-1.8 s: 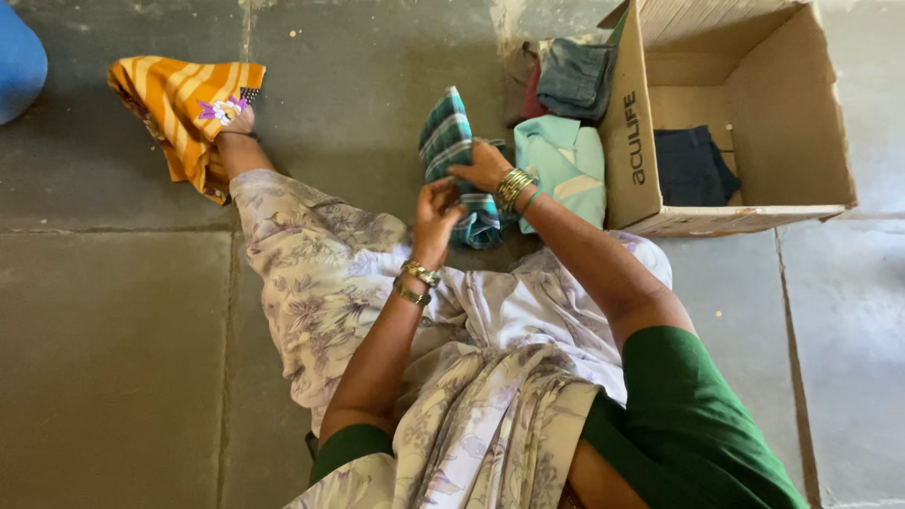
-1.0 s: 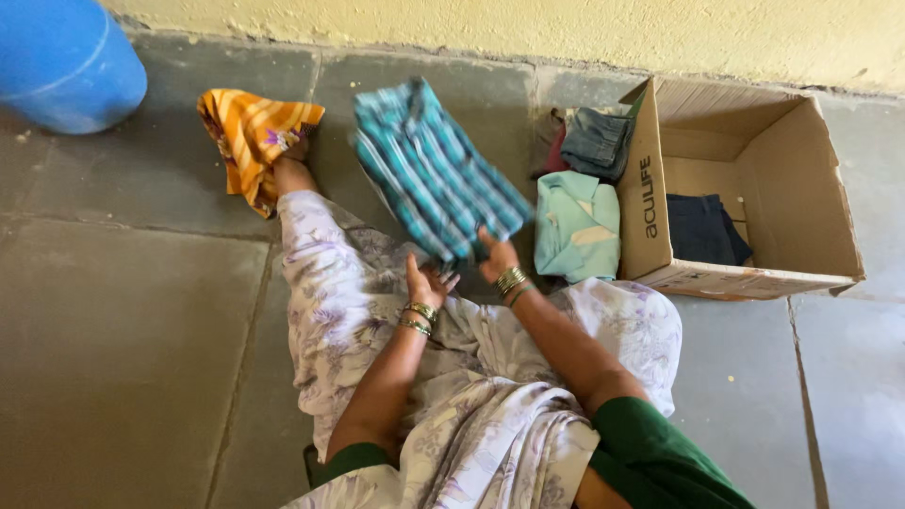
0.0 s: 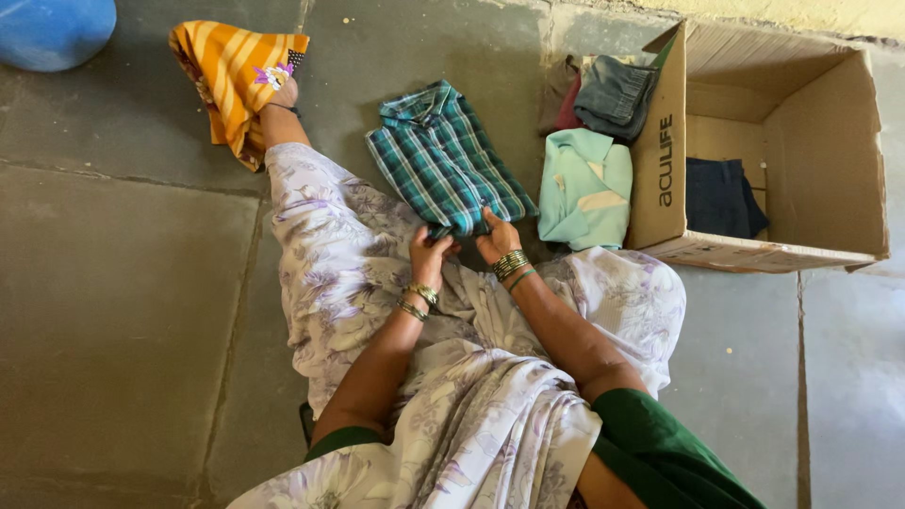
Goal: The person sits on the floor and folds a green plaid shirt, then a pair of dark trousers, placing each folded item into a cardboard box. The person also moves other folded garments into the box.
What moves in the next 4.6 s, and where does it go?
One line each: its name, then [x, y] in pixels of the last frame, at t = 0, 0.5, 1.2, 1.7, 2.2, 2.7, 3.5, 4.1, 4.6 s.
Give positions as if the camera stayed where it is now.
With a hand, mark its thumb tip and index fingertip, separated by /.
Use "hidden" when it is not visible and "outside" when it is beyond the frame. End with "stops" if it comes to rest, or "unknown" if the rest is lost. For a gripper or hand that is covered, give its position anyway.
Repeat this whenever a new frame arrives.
green plaid shirt: [447, 161] [450, 170] [442, 192] [444, 192] [470, 193] [473, 155] [452, 198] [460, 199] [462, 193]
left hand: [450, 236]/[445, 227] [437, 242]/[434, 239] [415, 234]/[414, 231] [421, 209]/[420, 207] [426, 168]/[431, 165] [431, 160]/[420, 171] [426, 219]/[414, 220] [434, 216]/[426, 195] [448, 180]/[451, 187]
right hand: [489, 208]/[482, 207] [479, 221]/[477, 210] [494, 219]/[495, 221] [472, 194]/[480, 203] [514, 159]/[509, 156] [501, 192]/[507, 179] [473, 193]/[479, 157] [474, 180]/[467, 156] [466, 198]/[460, 190]

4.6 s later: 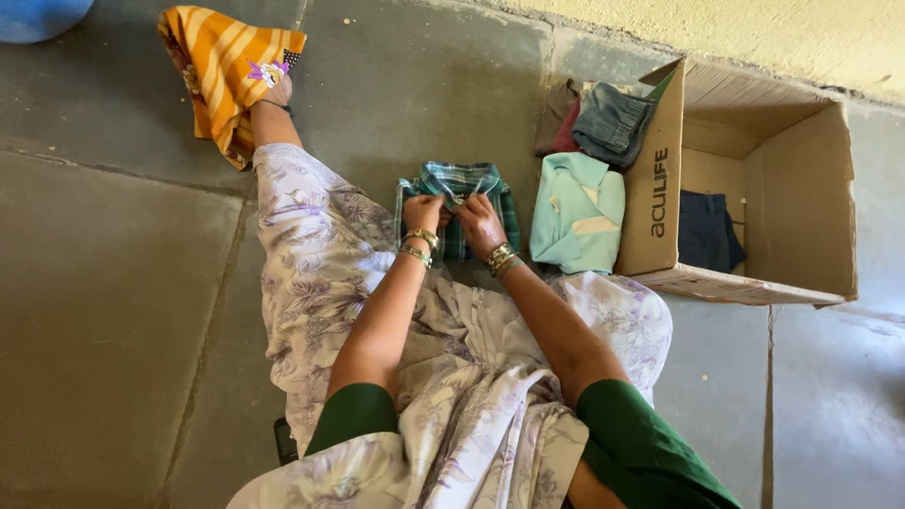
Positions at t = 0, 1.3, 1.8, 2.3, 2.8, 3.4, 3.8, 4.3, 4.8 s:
green plaid shirt: [455, 209] [444, 159] [439, 237] [543, 189] [592, 201] [592, 195] [599, 186] [598, 211] [598, 211]
left hand: [441, 195]/[443, 202] [388, 209]/[398, 221] [413, 223]/[428, 225] [486, 191]/[487, 184] [557, 204]/[558, 197] [547, 203]/[538, 173] [559, 241]/[586, 207] [544, 244]/[570, 225] [458, 246]/[464, 237]
right hand: [461, 216]/[456, 208] [470, 197]/[460, 167] [516, 251]/[497, 219] [569, 207]/[598, 177] [623, 215]/[648, 180] [605, 236]/[596, 221] [606, 245]/[600, 222] [596, 257]/[590, 229] [702, 236]/[706, 217]

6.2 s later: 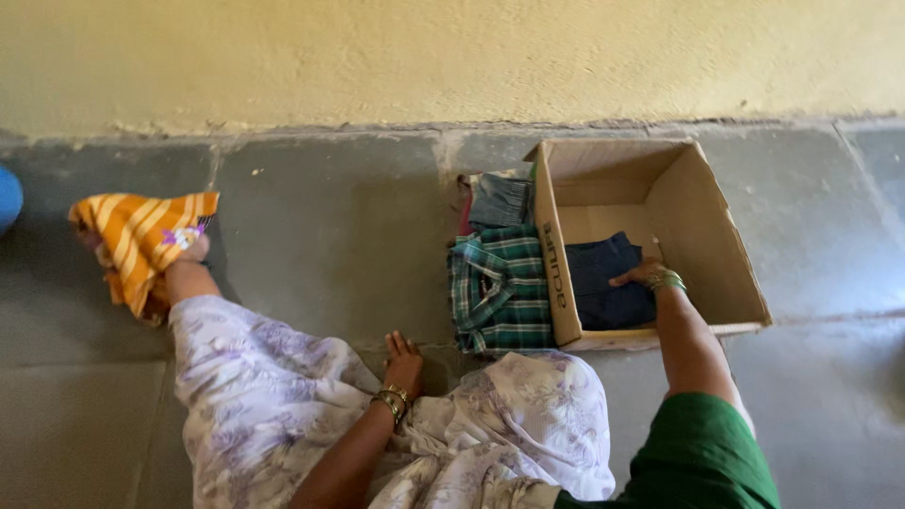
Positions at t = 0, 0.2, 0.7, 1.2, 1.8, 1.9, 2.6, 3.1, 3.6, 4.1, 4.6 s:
dark blue trousers: [608, 283] [615, 278] [680, 206] [416, 406] [318, 406] [324, 401] [378, 371] [368, 374] [387, 389] [426, 396] [505, 499]
left hand: [414, 376]/[408, 339] [414, 366]/[410, 334] [417, 366]/[413, 333] [353, 372]/[379, 363] [329, 382]/[344, 389] [335, 378]/[350, 387] [321, 386]/[330, 370] [278, 355]/[269, 323] [319, 389]/[356, 371] [269, 384]/[271, 365] [233, 421]/[245, 401]
right hand: [605, 287]/[628, 263] [613, 275]/[639, 251] [690, 223]/[731, 216] [449, 372]/[437, 328] [328, 425]/[352, 353] [335, 424]/[352, 352] [450, 340]/[450, 321] [467, 355]/[466, 344] [437, 346]/[436, 338] [593, 338]/[589, 343] [713, 379]/[710, 388]

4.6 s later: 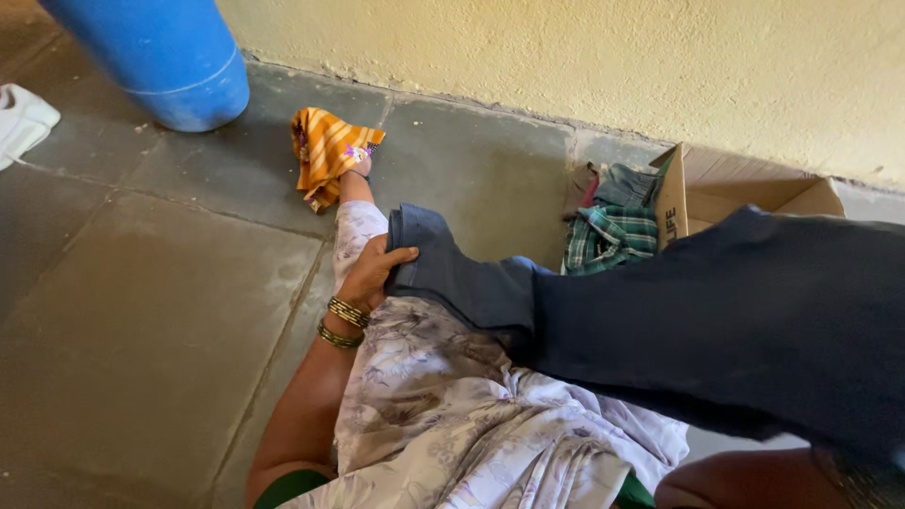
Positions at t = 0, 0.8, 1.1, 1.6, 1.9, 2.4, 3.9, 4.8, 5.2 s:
dark blue trousers: [651, 325] [506, 213] [491, 238] [502, 256] [476, 248] [490, 257] [432, 216] [446, 164] [472, 123]
left hand: [415, 256]/[423, 248] [459, 138]/[452, 110] [479, 290]/[479, 276] [500, 313]/[502, 297] [481, 309]/[484, 301] [499, 312]/[498, 294] [474, 273]/[472, 278] [457, 191]/[442, 147] [473, 24]/[457, 23]
right hand: [832, 302]/[827, 310] [608, 247]/[615, 239] [572, 286]/[580, 270] [614, 281]/[620, 265] [542, 303]/[545, 282] [556, 306]/[561, 284] [469, 192]/[486, 174] [472, 155]/[474, 151] [524, 218]/[559, 201]

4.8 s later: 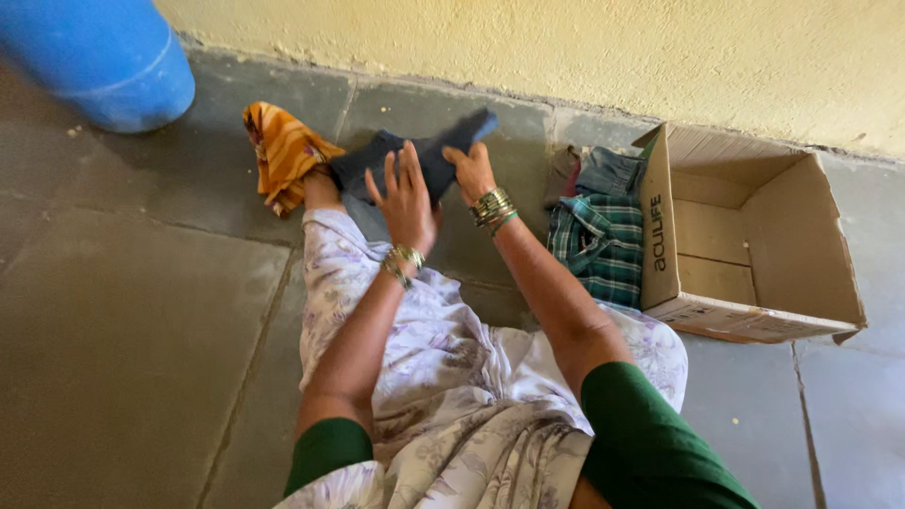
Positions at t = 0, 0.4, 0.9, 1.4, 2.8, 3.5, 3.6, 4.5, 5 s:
dark blue trousers: [417, 163] [438, 124] [448, 142] [450, 211] [443, 206] [443, 206] [443, 209] [454, 235] [453, 242]
left hand: [431, 197]/[408, 151] [427, 11]/[409, 10] [381, 8]/[369, 4] [467, 285]/[463, 247] [457, 235]/[456, 226] [457, 263]/[461, 259] [434, 262]/[434, 255] [498, 312]/[484, 280] [458, 271]/[468, 271]
right hand: [444, 151]/[446, 146] [507, 214]/[542, 190] [536, 258]/[549, 240] [493, 272]/[535, 257] [503, 266]/[512, 271] [482, 258]/[499, 246] [481, 251]/[502, 233] [496, 270]/[532, 249] [507, 290]/[524, 268]

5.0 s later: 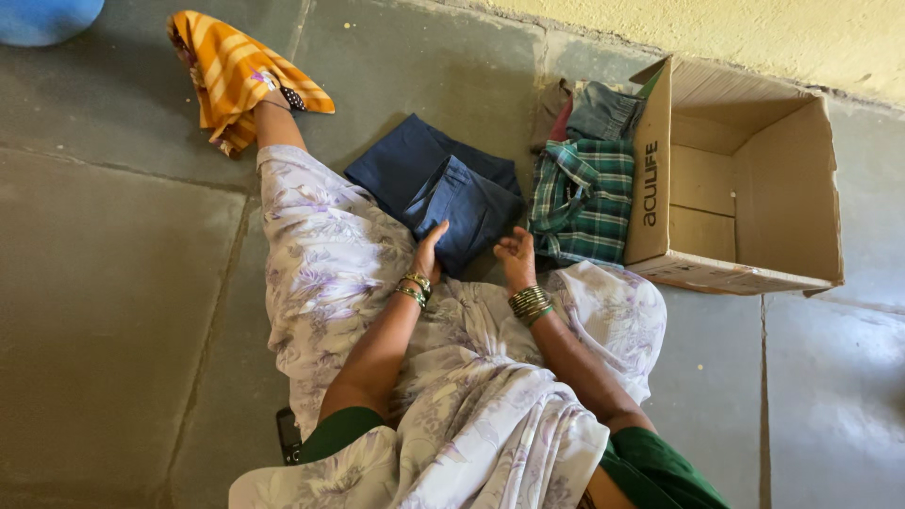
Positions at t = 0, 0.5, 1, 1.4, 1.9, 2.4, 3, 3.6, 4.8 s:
dark blue trousers: [438, 191] [445, 198] [454, 50] [460, 42] [439, 154] [436, 158] [434, 158] [431, 169] [423, 172]
left hand: [444, 224]/[453, 223] [449, 269]/[450, 248] [422, 19]/outside [415, 80]/[433, 56] [404, 226]/[404, 210] [404, 193]/[394, 204] [397, 180]/[364, 177] [386, 187]/[385, 178] [391, 163]/[360, 159]
right hand: [495, 245]/[514, 222] [509, 254]/[497, 214] [513, 13]/outside [548, 62]/[517, 50] [471, 220]/[472, 214] [456, 186]/[461, 190] [461, 216]/[442, 189] [454, 156]/[461, 134] [423, 172]/[410, 148]

